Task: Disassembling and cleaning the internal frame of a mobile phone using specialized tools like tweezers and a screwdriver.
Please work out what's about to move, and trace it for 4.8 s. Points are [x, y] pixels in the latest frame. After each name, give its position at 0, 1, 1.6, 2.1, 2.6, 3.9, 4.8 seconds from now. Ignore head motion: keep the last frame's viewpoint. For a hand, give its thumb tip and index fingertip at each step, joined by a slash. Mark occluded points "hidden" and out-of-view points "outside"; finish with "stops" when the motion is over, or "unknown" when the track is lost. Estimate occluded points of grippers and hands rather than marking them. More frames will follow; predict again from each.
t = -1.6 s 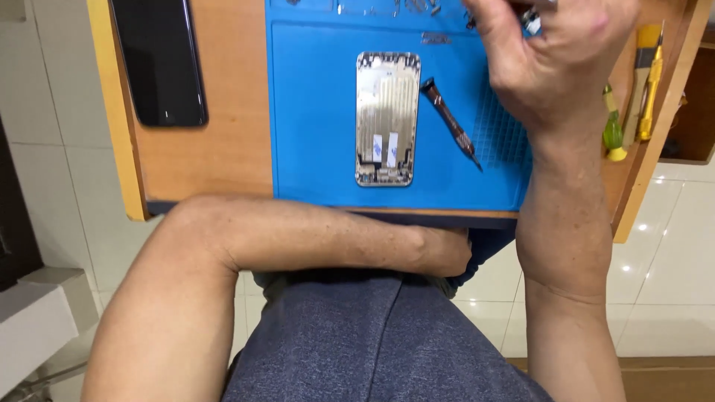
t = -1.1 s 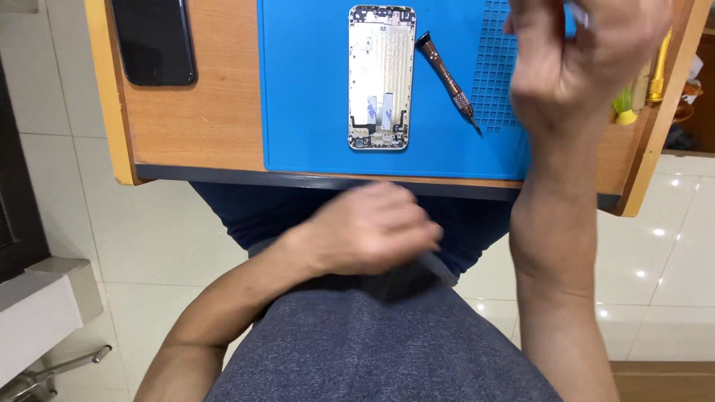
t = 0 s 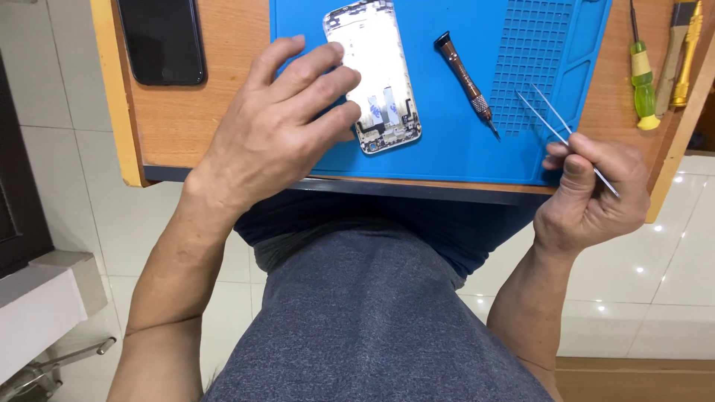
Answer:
silver phone back housing: [373, 76] [356, 87] [362, 88] [365, 84] [365, 79] [359, 84] [377, 86]
metal tweezers: [573, 144] [567, 143] [564, 144] [548, 133] [488, 131] [505, 109] [522, 110]
left hand: [361, 112]/[350, 108] [373, 139]/[348, 55] [371, 141]/[346, 68] [386, 129]/[362, 72] [387, 124]/[382, 76] [382, 115]/[405, 84] [395, 114]/[403, 95]
right hand: [581, 153]/[579, 139] [551, 136]/[558, 116] [544, 133]/[554, 113] [532, 131]/[541, 113] [462, 127]/[469, 113] [484, 96]/[479, 94] [502, 97]/[498, 92]

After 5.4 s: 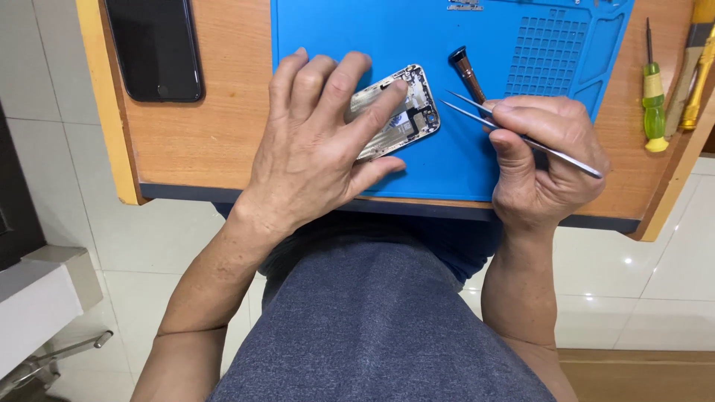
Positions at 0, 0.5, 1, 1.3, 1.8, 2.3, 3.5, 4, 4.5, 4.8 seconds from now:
metal tweezers: [523, 137] [513, 137] [486, 106] [479, 108] [477, 108] [475, 111] [474, 113] [474, 114] [481, 112] [494, 109]
left hand: [417, 164]/[395, 85] [415, 161]/[397, 85] [409, 157]/[389, 81] [410, 156]/[385, 90] [409, 156]/[384, 90] [409, 155]/[384, 92] [407, 155]/[382, 92] [407, 157]/[387, 84] stops
right hand: [497, 129]/[498, 114] [485, 130]/[489, 115] [455, 89]/[454, 84] [450, 92]/[452, 84] [447, 92]/[450, 86] [443, 92]/[444, 87] [446, 100]/[447, 91] [445, 101]/[448, 92] [454, 99]/[454, 91] [466, 93]/[467, 85]

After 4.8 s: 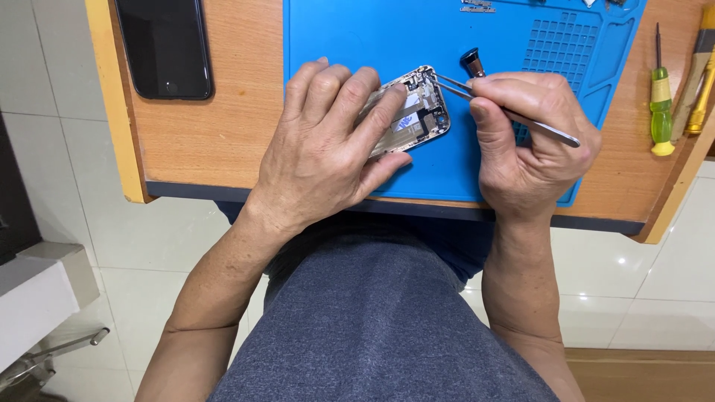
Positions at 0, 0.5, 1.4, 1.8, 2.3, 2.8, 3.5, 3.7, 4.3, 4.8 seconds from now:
metal tweezers: [506, 112] [495, 113] [506, 117] [509, 115] [511, 123] [506, 124] [533, 97] [556, 124] [521, 93] [502, 94]
left hand: [419, 157]/[398, 87] [419, 159]/[397, 88] [418, 156]/[396, 90] [400, 168]/[376, 102] [425, 176]/[400, 92] [425, 148]/[404, 93] [362, 164]/[334, 95] [357, 158]/[330, 89] stops
right hand: [479, 96]/[479, 88] [467, 101]/[469, 91] [475, 101]/[476, 91] [479, 103]/[479, 94] [480, 110]/[481, 98] [477, 110]/[477, 98] [514, 100]/[575, 56] [584, 127]/[541, 102] [470, 82]/[462, 76] [451, 80]/[454, 82]

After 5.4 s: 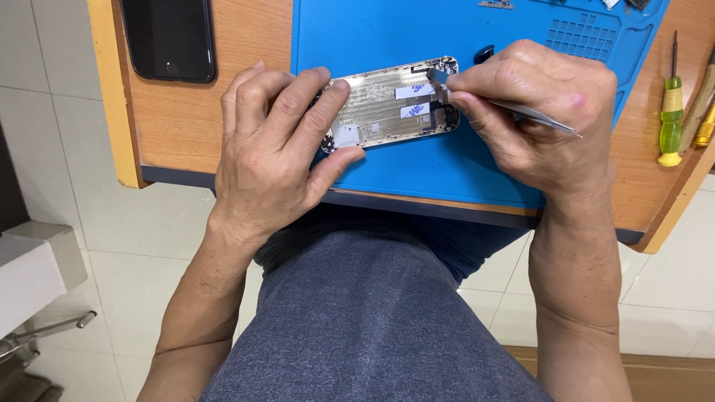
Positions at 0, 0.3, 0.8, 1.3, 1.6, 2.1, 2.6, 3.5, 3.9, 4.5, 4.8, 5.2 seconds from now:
metal tweezers: [505, 104] [506, 101] [508, 98] [506, 98] [512, 95] [512, 95] [518, 93] [519, 94] [513, 93] [555, 82] [553, 79] [585, 52]
left hand: [367, 152]/[340, 83] [367, 152]/[340, 82] [367, 152]/[340, 83] [366, 152]/[338, 85] [366, 152]/[338, 85] [365, 152]/[337, 87] [365, 153]/[337, 86] [366, 153]/[337, 90] [367, 153]/[336, 91] [359, 158]/[305, 66] [355, 158]/[312, 79] outside/[416, 398]
right hand: [453, 84]/[453, 86] [453, 83]/[454, 83] [456, 82]/[457, 83] [450, 85]/[451, 82] [457, 81]/[458, 79] [456, 81]/[458, 79] [462, 80]/[464, 76] [460, 83]/[463, 79] [457, 84]/[458, 79] [497, 76]/[495, 60] [494, 69]/[506, 50] [523, 57]/[542, 28]

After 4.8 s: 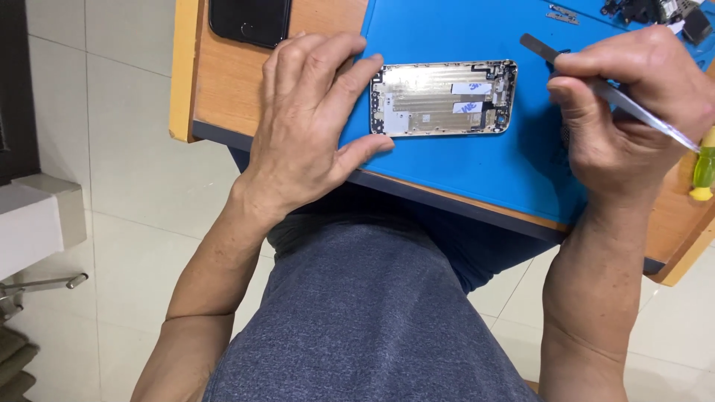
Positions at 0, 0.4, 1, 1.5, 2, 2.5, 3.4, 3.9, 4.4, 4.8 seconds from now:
silver phone back housing: [442, 98] [442, 100] [442, 100] [445, 104] [453, 110] [461, 129] [461, 103] [464, 109] stops
metal tweezers: [609, 93] [645, 70] [674, 73] [639, 49] [668, 72] [675, 87] [621, 81] [665, 83] [649, 87] [636, 86]
left hand: [401, 143]/[375, 61] [420, 381]/[457, 365] outside/[508, 397] [416, 144]/[402, 78] [421, 152]/[420, 94] [425, 201]/[417, 132] [449, 162]/[425, 169] [465, 160]/[440, 140] [493, 138]/[489, 50] [493, 126]/[487, 52]
right hand: [552, 76]/[566, 60] [585, 67]/[605, 44] [608, 68]/[606, 49] [620, 74]/[623, 33] [625, 46]/[629, 41] [699, 71]/[678, 66] [556, 69]/[573, 78] [596, 66]/[601, 70] [576, 72]/[598, 62] [568, 75]/[587, 57]

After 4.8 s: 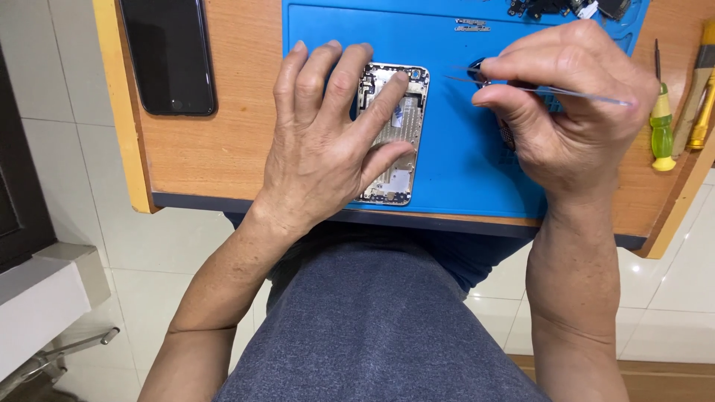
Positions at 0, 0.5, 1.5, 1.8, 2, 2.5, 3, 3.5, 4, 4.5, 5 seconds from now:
metal tweezers: [538, 89] [518, 87] [502, 93] [500, 89] [496, 88] [512, 75] [513, 72] [504, 76] [498, 78] [506, 75] [497, 74]
left hand: [422, 144]/[401, 76] [413, 138]/[392, 87] [407, 132]/[391, 88] [408, 133]/[392, 90] [405, 131]/[388, 94] [387, 114]/[373, 99] stops
right hand: [472, 91]/[490, 68] [456, 88]/[472, 71] [443, 96]/[460, 77] [443, 79]/[448, 74] [434, 75]/[439, 71] [448, 66]/[452, 57] [448, 71]/[465, 56] [438, 70]/[458, 65] [436, 74]/[453, 67] [439, 75]/[458, 62] [434, 78]/[454, 59]

